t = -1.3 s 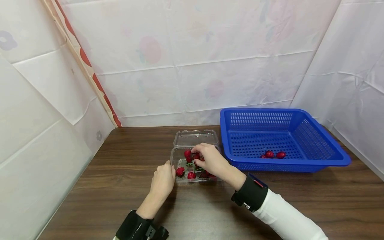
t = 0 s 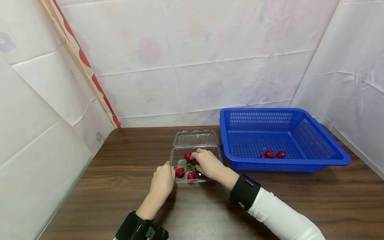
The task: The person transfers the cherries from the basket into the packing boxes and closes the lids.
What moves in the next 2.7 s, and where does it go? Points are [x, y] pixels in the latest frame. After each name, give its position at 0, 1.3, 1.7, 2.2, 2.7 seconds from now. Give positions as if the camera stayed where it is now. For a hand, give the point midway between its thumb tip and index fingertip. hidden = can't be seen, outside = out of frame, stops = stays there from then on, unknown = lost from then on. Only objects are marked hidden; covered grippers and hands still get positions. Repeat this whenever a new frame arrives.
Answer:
pair of red cherries: [191, 159] [183, 162] stops
right hand: [188, 164] [195, 159] [200, 156] [212, 151] [225, 148]

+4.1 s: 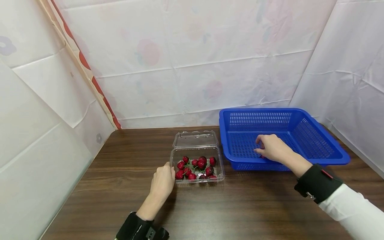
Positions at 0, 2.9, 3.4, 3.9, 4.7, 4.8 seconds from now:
pair of red cherries: hidden hidden [257, 153] [253, 149] [246, 142] [245, 140]

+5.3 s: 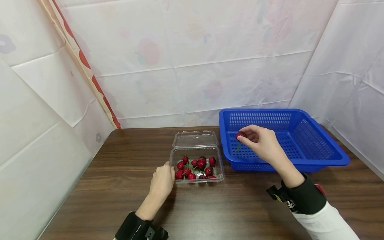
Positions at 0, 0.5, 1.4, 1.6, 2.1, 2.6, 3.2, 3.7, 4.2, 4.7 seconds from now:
pair of red cherries: [241, 137] [230, 141] [210, 150] [207, 151] [204, 155] [203, 158] [202, 160] [203, 162] stops
right hand: [235, 136] [223, 142] [202, 154] [199, 155] [196, 159] [196, 161] [197, 163] [197, 168] [199, 169] [200, 170]

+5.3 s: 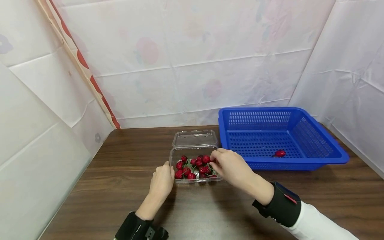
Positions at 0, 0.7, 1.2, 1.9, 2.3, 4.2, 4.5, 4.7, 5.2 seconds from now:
right hand: [207, 164] [223, 152] [240, 147] [258, 143] [263, 146] unknown

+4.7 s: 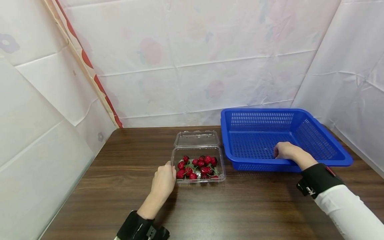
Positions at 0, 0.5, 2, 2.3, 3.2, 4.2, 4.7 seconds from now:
red and dark cherry pair: hidden hidden [262, 141] [258, 138] [241, 135] [212, 142] [206, 145]

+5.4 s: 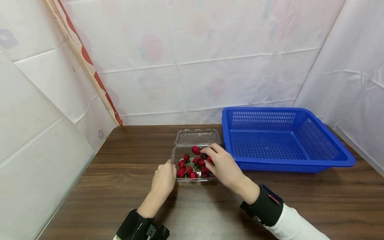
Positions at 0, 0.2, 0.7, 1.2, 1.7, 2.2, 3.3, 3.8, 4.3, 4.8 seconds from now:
clear plastic clamshell box: [198, 157] [198, 157] [198, 157] [198, 157] [198, 157] [198, 157] [196, 159] [194, 161] [194, 165] [195, 166]
red and dark cherry pair: [200, 153] [199, 155] [199, 160] [200, 163] [200, 165] [199, 165] [195, 169] stops
left hand: [168, 165] [167, 165] [168, 166] [167, 166] [168, 166] [168, 168] [165, 167] [163, 174] [163, 179] [163, 181]
right hand: [198, 157] [197, 159] [197, 165] [197, 168] [198, 171] [198, 169] [216, 173] [216, 177] [215, 180] [215, 181]

